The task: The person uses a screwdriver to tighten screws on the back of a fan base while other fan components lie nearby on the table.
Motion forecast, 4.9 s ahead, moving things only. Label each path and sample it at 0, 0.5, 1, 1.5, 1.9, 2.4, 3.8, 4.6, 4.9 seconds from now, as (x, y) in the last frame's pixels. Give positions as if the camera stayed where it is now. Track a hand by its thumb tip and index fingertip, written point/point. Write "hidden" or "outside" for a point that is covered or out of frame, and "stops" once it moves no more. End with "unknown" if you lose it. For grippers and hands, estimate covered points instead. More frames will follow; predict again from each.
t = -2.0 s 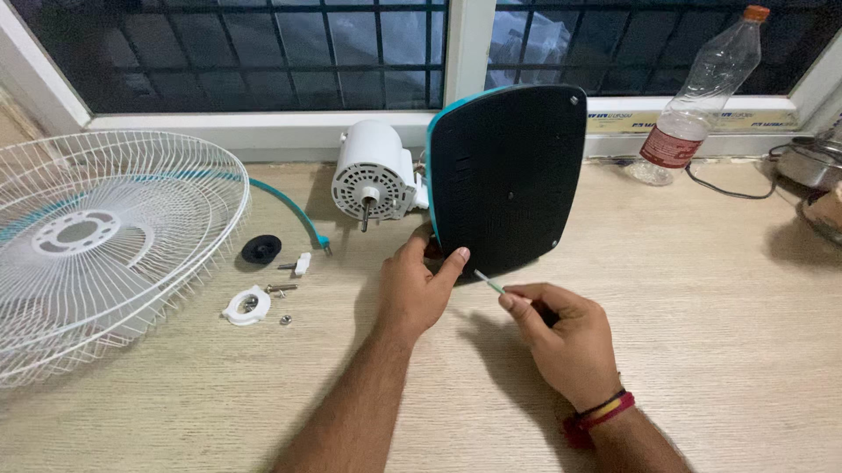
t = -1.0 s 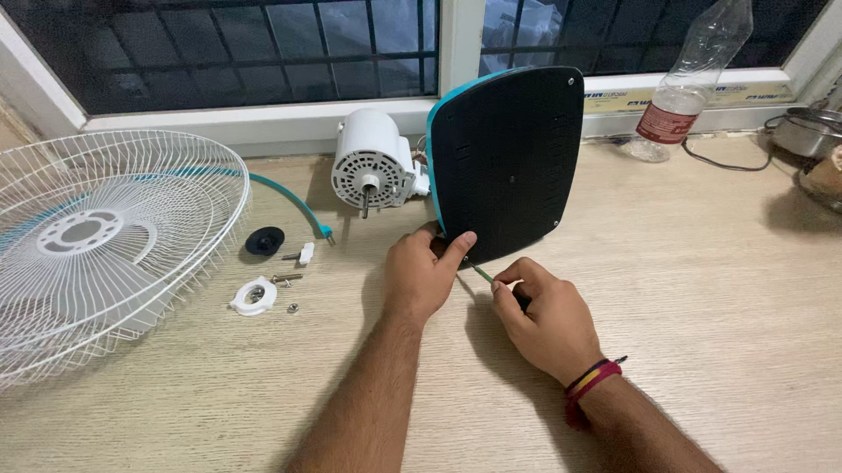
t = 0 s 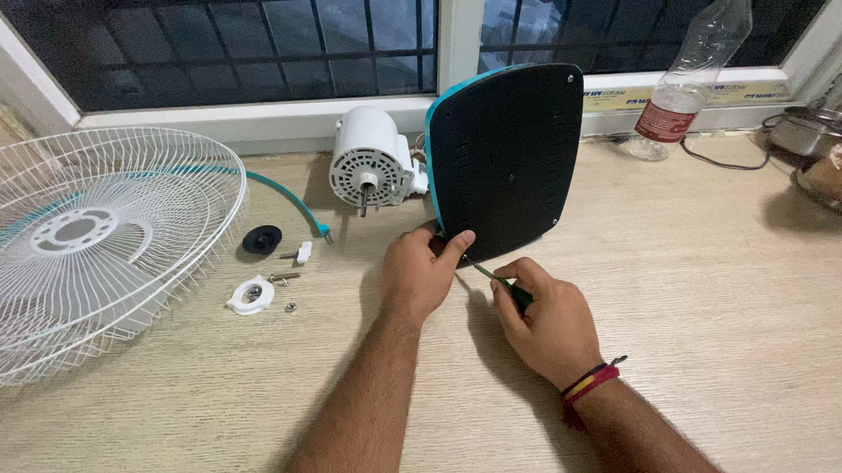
left hand: (470, 234)/(450, 260) (472, 235)/(451, 262) (476, 232)/(456, 242) (475, 234)/(453, 255) (474, 233)/(452, 251) (461, 244)/(452, 255) (455, 244)/(454, 247) stops
right hand: (494, 287)/(499, 282) (499, 283)/(500, 288) (495, 280)/(494, 283) (491, 289)/(493, 281) (495, 290)/(489, 273) (496, 286)/(496, 283) (493, 273)/(503, 273) (503, 275)/(513, 254) (505, 268)/(501, 266)

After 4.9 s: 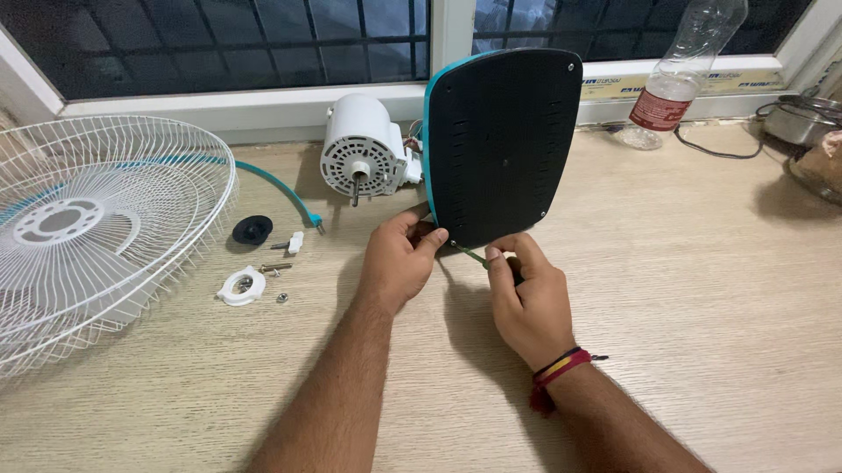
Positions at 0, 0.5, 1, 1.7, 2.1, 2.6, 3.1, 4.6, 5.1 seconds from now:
green screwdriver: (499, 268) (509, 262) (490, 267) hidden hidden hidden hidden hidden (477, 267)
left hand: (445, 233)/(442, 234) (443, 232)/(442, 234) (440, 230)/(431, 244) (440, 231)/(430, 241) (440, 230)/(434, 233) (442, 229)/(435, 232) (442, 230)/(436, 234) (445, 233)/(433, 243) (428, 222)/(419, 206)
right hand: (492, 255)/(489, 253) (506, 259)/(501, 257) (491, 280)/(478, 268) (453, 244)/(457, 244) (449, 247)/(457, 244) (450, 243)/(457, 252) (451, 251)/(458, 244) (452, 248)/(468, 234) (446, 247)/(459, 230)

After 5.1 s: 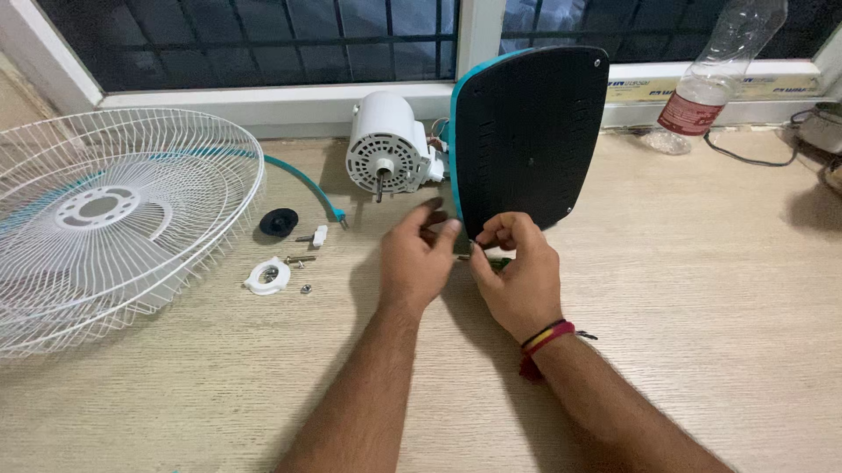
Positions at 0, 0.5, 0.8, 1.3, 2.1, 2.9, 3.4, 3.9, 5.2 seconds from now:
green screwdriver: (499, 261) (499, 261) (499, 261) (499, 261) (499, 261) (499, 261) (493, 264) (587, 236) (554, 227)
small silver screw: (472, 242) (444, 256) (413, 266) hidden hidden hidden hidden hidden hidden
left hand: (455, 219)/(445, 203) (439, 248)/(441, 248) (410, 259)/(410, 264) (287, 265)/(289, 265) (282, 273)/(286, 275) (290, 274)/(288, 269) (305, 276)/(299, 245) (454, 253)/(439, 223) (470, 225)/(425, 180)
right hand: (472, 245)/(486, 228) (449, 261)/(453, 254) (423, 279)/(432, 259) (424, 286)/(429, 266) (422, 284)/(430, 264) (420, 284)/(428, 264) (471, 261)/(472, 259) (590, 236)/(588, 238) (555, 229)/(549, 236)

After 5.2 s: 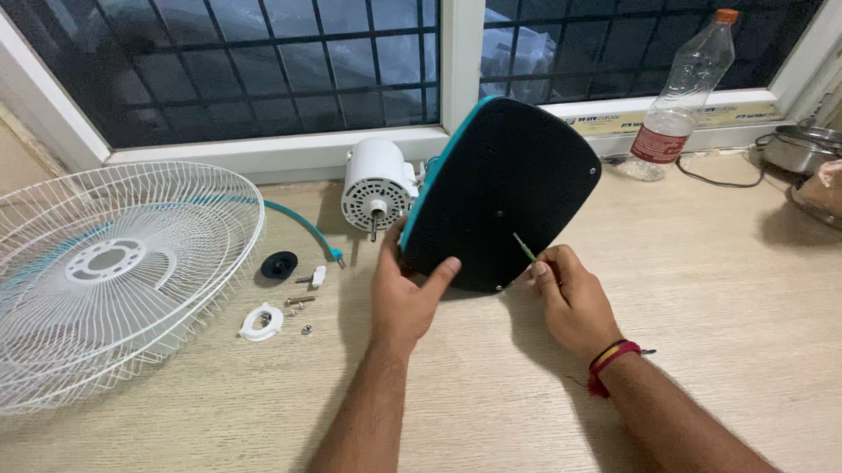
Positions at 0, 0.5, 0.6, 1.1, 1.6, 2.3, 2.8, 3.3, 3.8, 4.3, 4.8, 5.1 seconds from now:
black and teal fan base: (497, 197) (498, 199) (501, 198) (518, 191) (517, 199) stops
green screwdriver: (535, 261) (540, 263) (539, 263) (532, 268) (537, 304) (537, 314) (525, 309) (528, 313) (530, 311) (528, 312) (553, 307) (542, 316)
left hand: (455, 263)/(412, 222) (429, 245)/(411, 226) (438, 248)/(417, 226) (484, 277)/(459, 255) (483, 273)/(455, 284) (483, 268)/(455, 277) (482, 269)/(456, 282) (484, 267)/(459, 266) stops
right hand: (536, 263)/(532, 269) (542, 256)/(537, 261) (540, 268)/(535, 273) (534, 272)/(526, 271) (537, 306)/(527, 297) (527, 312)/(527, 312) (516, 306)/(524, 311) (518, 314)/(520, 314) (523, 308)/(523, 307) (520, 323)/(524, 312) (540, 308)/(539, 306) (535, 316)/(531, 312)

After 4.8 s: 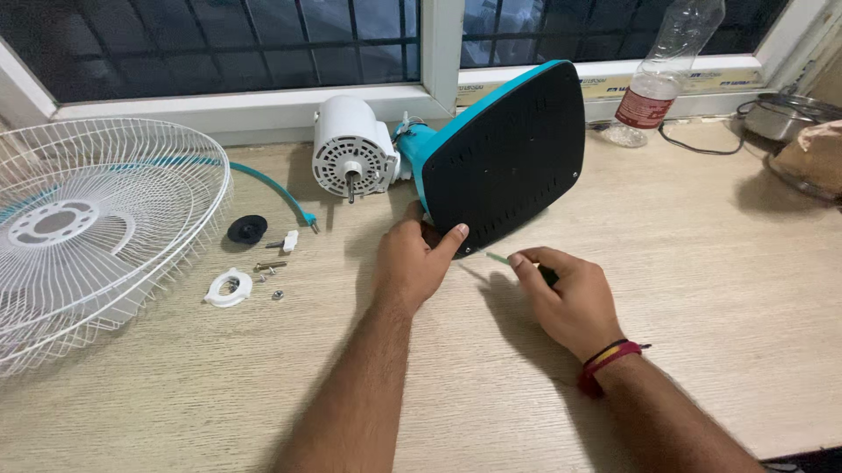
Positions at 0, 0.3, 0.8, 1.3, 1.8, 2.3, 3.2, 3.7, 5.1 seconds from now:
green screwdriver: (529, 267) (518, 275) (516, 275) (516, 274) (511, 272) (515, 271) (513, 273) (514, 273) (538, 257)
right hand: (516, 267)/(515, 266) (511, 275)/(507, 273) (508, 277)/(506, 272) (508, 278)/(506, 271) (503, 282)/(502, 268) (512, 265)/(515, 273) (502, 277)/(511, 262) (508, 274)/(515, 251) (535, 270)/(541, 261)

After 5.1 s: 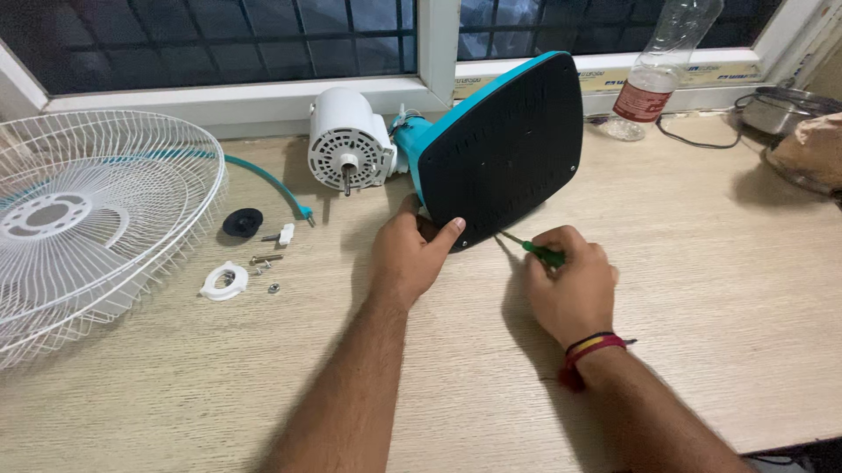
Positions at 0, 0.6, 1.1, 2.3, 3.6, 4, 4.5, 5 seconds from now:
green screwdriver: (537, 250) (517, 263) (517, 261) (515, 266) (511, 268) (510, 265) (518, 266) (549, 243)
right hand: (534, 263)/(539, 254) (512, 262)/(514, 271) (510, 261)/(515, 270) (512, 254)/(516, 277) (507, 268)/(505, 244) (505, 263)/(507, 249) (510, 275)/(506, 278) (526, 255)/(541, 236)

